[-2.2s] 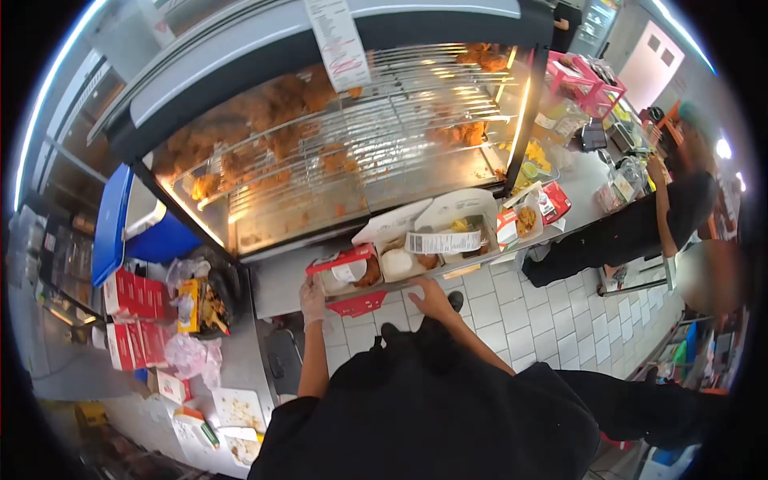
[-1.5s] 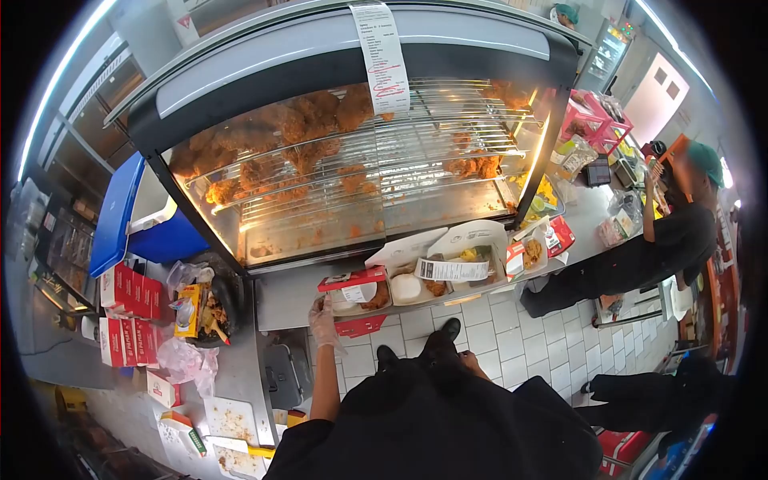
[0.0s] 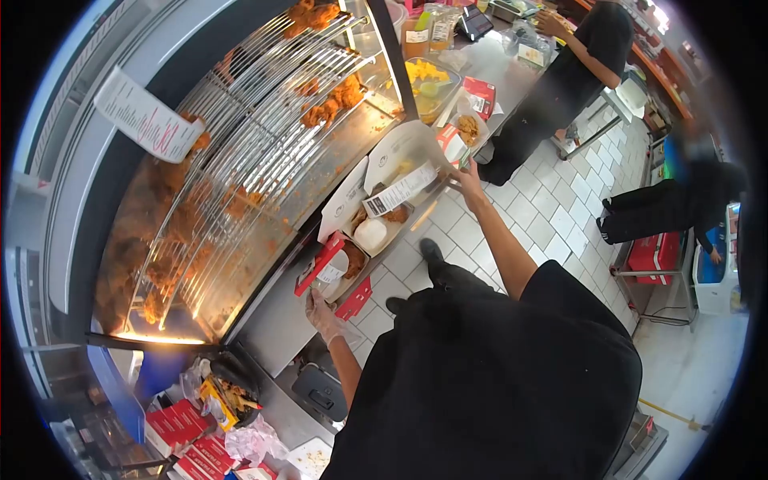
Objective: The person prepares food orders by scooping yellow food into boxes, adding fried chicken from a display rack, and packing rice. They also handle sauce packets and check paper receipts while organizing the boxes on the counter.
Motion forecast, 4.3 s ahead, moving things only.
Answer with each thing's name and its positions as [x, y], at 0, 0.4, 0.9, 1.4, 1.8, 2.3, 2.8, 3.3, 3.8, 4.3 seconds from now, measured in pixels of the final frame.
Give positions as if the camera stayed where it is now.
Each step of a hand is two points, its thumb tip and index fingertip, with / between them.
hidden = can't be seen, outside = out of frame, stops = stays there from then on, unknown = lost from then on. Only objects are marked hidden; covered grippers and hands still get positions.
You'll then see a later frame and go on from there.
red chicken box with paper slip: [332, 269] [349, 253] [359, 240] [347, 246] [360, 234] stops
white box with rice and chicken: [370, 220] [390, 201] [398, 190] [394, 197] [402, 184] stops
white box with yellow food and receipt: [408, 172] [426, 155] [435, 143] [435, 149] [443, 139] [435, 143] stops
left hand: [314, 290]/[315, 289] [330, 274]/[329, 276] [342, 261]/[339, 264] [331, 267]/[329, 269] [342, 250]/[338, 254] [356, 273]/[346, 273] [287, 367]/[297, 348] [289, 347]/[295, 329] [311, 389]/[312, 383] outside
right hand: [453, 171]/[468, 157] [470, 159]/[481, 143] [472, 139]/[480, 132] [462, 168]/[468, 151] [466, 153]/[471, 143] [426, 239]/[429, 245] [329, 358]/[320, 346] [349, 374]/[351, 369] [392, 351]/[391, 347] [327, 390]/[326, 387]

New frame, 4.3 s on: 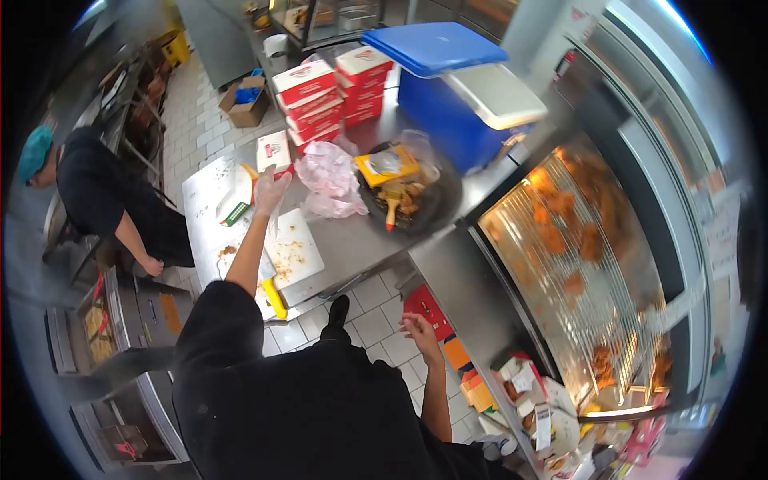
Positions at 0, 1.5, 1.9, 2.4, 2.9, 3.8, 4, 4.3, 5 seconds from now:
small red and white takeout box: [275, 154] [271, 141] [291, 127] [441, 267] [458, 271] [460, 269] [458, 265] [460, 275] [457, 275]
large red and white takeout box: [364, 66] [340, 103] [456, 271] [469, 333] [492, 316] [496, 330] [496, 330] [496, 330] [493, 324]
left hand: [291, 174]/[275, 161] [284, 147]/[258, 146] [304, 144]/[270, 135] [451, 286]/[428, 260] [448, 284]/[449, 283] [447, 281]/[446, 279] [442, 279]/[440, 276] [442, 289]/[440, 282] [465, 342]/[480, 333]
right hand: [406, 321]/[403, 316] [332, 116]/[339, 72] [434, 282]/[479, 262] [494, 330]/[476, 328] [471, 326]/[486, 329] [454, 293]/[474, 277] [458, 288]/[467, 275] [502, 271]/[501, 272] [481, 343]/[499, 314]

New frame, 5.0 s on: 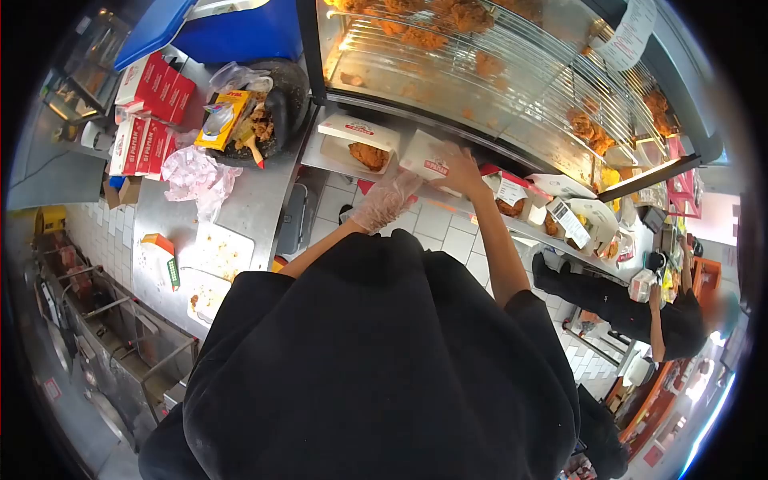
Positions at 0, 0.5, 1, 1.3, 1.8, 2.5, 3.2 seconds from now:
left hand: [413, 201]/[420, 182] [413, 201]/[416, 183] [443, 182]/[446, 171] [456, 179]/[450, 164] [440, 186]/[430, 170] [438, 175]/[441, 169] [200, 19]/[202, 15]
right hand: [435, 186]/[430, 147] [454, 159]/[447, 144] [461, 148]/[458, 135] [465, 141]/[461, 130] [466, 140]/[462, 128] [468, 143]/[465, 130] outside

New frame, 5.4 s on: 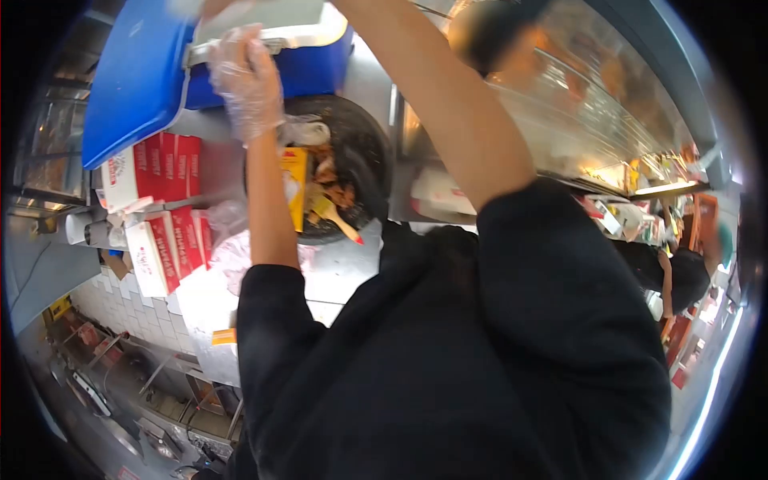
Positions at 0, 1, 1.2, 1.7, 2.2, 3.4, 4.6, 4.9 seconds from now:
small red and white takeout box: [442, 194] [445, 181] [453, 192] stops
wrapped white rice ball: [186, 7] [449, 199] [429, 183] hidden hidden [433, 190] stops
wrapped white rice ball: hidden [458, 184] [469, 195] [495, 221] [516, 244] [517, 201] hidden hidden
left hand: [253, 41]/[259, 29] [421, 183]/[429, 166] [426, 191]/[435, 170] [417, 188]/[423, 174] [478, 209]/[484, 188] [545, 222]/[540, 214] [543, 212]/[539, 204] [534, 202]/[533, 194]
right hand: [210, 7]/outside [448, 200]/[457, 174] [426, 192]/[436, 167] [432, 203]/[436, 184] [514, 246]/[526, 241] [563, 221]/[557, 205] [545, 245]/[539, 238] [539, 246]/[533, 240]

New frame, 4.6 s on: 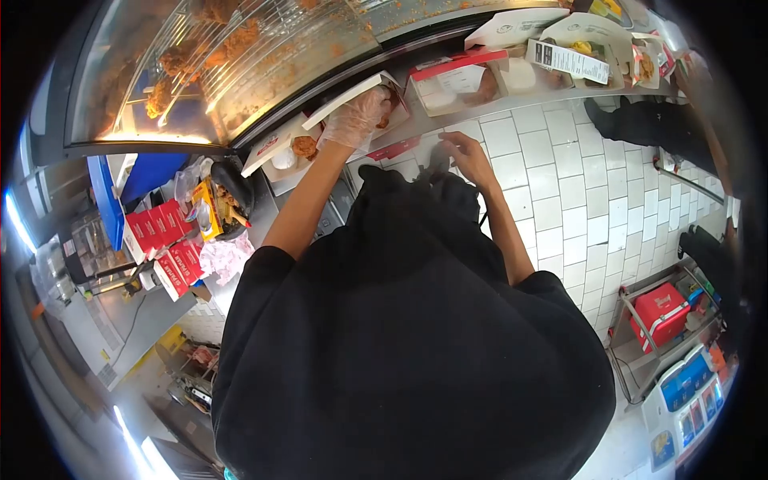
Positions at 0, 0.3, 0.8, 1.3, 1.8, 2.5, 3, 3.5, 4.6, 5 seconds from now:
left hand: [391, 107]/[384, 101] [391, 101]/[387, 93] [377, 98]/[374, 96] [382, 108]/[377, 99] [385, 104]/[382, 95] [391, 143]/[389, 132] [393, 110]/[389, 93] [390, 109]/[385, 95] [396, 106]/[399, 91] [399, 108]/[394, 95]
right hand: [446, 143]/[441, 137] [443, 147]/[439, 144] [440, 153]/[436, 148] [444, 152]/[442, 147] [444, 156]/[440, 150] [450, 151]/[447, 145] stops

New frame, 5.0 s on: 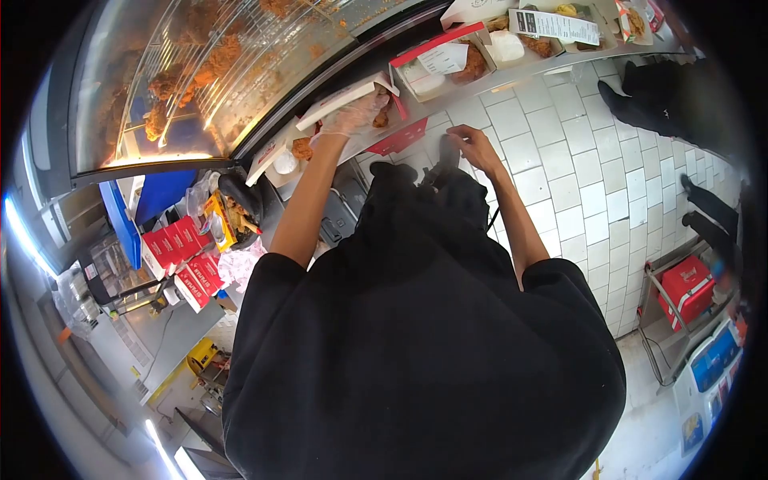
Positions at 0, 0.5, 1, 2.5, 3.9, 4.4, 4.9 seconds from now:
left hand: [387, 99]/[381, 87] [385, 139]/[385, 136] [381, 106]/[379, 95] [381, 103]/[381, 85] [326, 233]/[323, 231] [310, 185]/[307, 181] [376, 127]/[379, 113]
right hand: [453, 137]/[449, 132] [454, 132]/[450, 126] [452, 132]/[448, 128] [450, 135]/[448, 131] [423, 141]/[422, 134] [362, 85]/[343, 62] [404, 126]/[395, 104]

